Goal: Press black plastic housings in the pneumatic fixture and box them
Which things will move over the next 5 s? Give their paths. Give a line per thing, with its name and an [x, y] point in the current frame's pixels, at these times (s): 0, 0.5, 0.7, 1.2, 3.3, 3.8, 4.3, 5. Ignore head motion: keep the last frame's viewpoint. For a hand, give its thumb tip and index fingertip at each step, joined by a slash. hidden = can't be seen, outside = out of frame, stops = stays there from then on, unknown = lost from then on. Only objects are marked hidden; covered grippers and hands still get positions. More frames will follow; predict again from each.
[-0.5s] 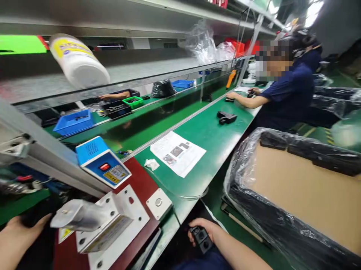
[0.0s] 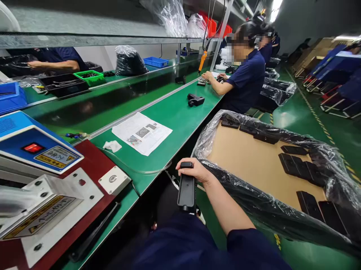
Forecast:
long black plastic housing: [187, 187] [193, 158] [206, 150] [255, 150] outside hidden hidden hidden
black plastic assembly with round knob: [196, 100] [196, 100] [196, 100] [196, 100] hidden hidden hidden outside
right hand: [180, 171]/[177, 169] [193, 144]/[191, 144] [205, 138]/[205, 139] [252, 142]/[252, 141] outside unknown

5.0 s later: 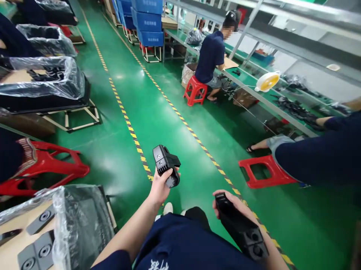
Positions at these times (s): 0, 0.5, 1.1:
long black plastic housing: [240, 227] [201, 120] [184, 73]
black plastic assembly with round knob: [166, 164] [186, 107] [149, 67]
left hand: [173, 169]/[169, 163] [190, 108]/[182, 110] [153, 73]/[144, 68]

